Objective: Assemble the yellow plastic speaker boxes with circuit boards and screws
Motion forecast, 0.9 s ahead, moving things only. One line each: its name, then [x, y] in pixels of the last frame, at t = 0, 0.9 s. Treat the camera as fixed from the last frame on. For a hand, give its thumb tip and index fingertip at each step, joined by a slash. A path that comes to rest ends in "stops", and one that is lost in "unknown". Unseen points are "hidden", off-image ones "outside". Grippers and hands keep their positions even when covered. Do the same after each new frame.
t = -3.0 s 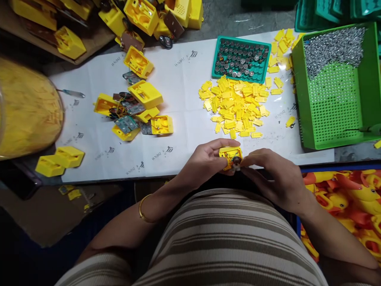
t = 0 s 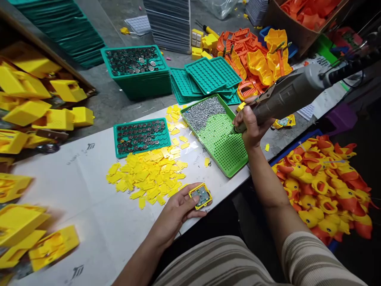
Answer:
right hand: [247, 107]/[248, 105] [242, 219]/[235, 190]

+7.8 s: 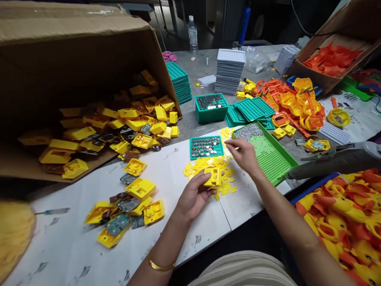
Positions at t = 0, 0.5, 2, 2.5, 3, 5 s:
right hand: [231, 144]/[226, 142] [217, 151]/[214, 150] [213, 169]/[210, 170] [224, 164]/[220, 181] [222, 178]/[221, 178] [222, 148]/[219, 150]

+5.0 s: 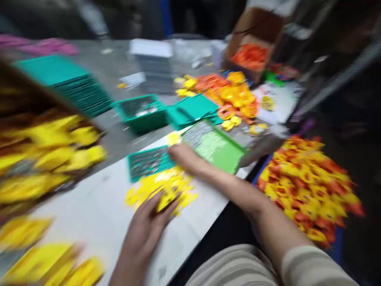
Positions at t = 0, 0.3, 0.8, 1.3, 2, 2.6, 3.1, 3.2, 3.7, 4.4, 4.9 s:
yellow plastic speaker box: [167, 199] [163, 195] [161, 198] [158, 198] [168, 198] [160, 196] [157, 194] [157, 193] [156, 193] [167, 193] [150, 192]
left hand: [164, 195]/[165, 194] [161, 191]/[166, 184] [160, 191]/[166, 184] [158, 191]/[164, 185] [171, 200]/[173, 187] [152, 193]/[160, 188] [149, 193]/[156, 182] [148, 194]/[153, 180] [147, 196]/[153, 181] [162, 196]/[163, 186] [153, 194]/[147, 186]
right hand: [171, 157]/[168, 162] [176, 177]/[174, 176] [168, 192]/[168, 194] [167, 193]/[167, 194] [172, 203]/[173, 191] [172, 194]/[173, 187] [164, 198]/[168, 189] [163, 196]/[165, 191] [162, 197]/[163, 194] [177, 191]/[172, 188] [189, 184]/[185, 181]

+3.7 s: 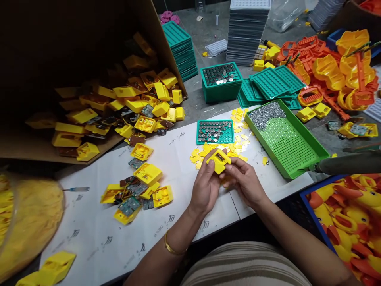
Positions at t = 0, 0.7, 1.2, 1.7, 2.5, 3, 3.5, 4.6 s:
yellow plastic speaker box: [219, 160] [227, 164] [212, 157] [224, 168] [241, 177] [241, 180] [238, 182] [260, 181]
grey electric screwdriver: [351, 164] [351, 164] [351, 164] [351, 164] [351, 164] [351, 164] outside [365, 99]
small yellow battery cover: hidden hidden hidden [248, 157] [247, 177] [243, 180] [240, 181] [262, 180]
left hand: [213, 159]/[217, 148] [225, 165]/[225, 156] [215, 160]/[211, 151] [227, 167]/[222, 159] [242, 180]/[243, 167] [244, 178]/[246, 172] [243, 179]/[240, 173] [264, 177]/[260, 173]
right hand: [225, 166]/[223, 163] [236, 166]/[232, 162] [244, 164]/[240, 160] [248, 160]/[245, 158] [254, 177]/[252, 173] [245, 184]/[239, 182] [326, 161]/[333, 144] [307, 107]/[310, 108]

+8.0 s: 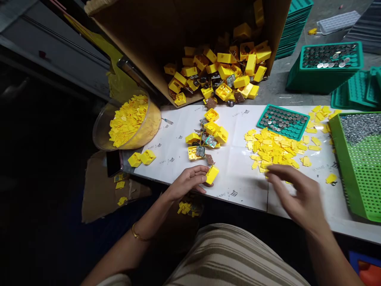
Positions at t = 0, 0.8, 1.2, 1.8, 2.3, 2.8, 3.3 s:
yellow plastic speaker box: [211, 176] [161, 156] [172, 167] [171, 174] [175, 175] [265, 202] [273, 204]
circuit board with wired speaker: [210, 160] [189, 136] [191, 143] hidden hidden [270, 183] [269, 180]
yellow plastic speaker box: [194, 153] [207, 154] stops
left hand: [209, 178]/[211, 173] [150, 151]/[171, 156] [164, 166]/[182, 162] [162, 168]/[185, 172] [164, 171]/[190, 167] [278, 215]/[275, 196] [283, 220]/[281, 196]
right hand: [266, 176]/[262, 168] [209, 136]/[205, 127] [200, 135]/[190, 131] unknown

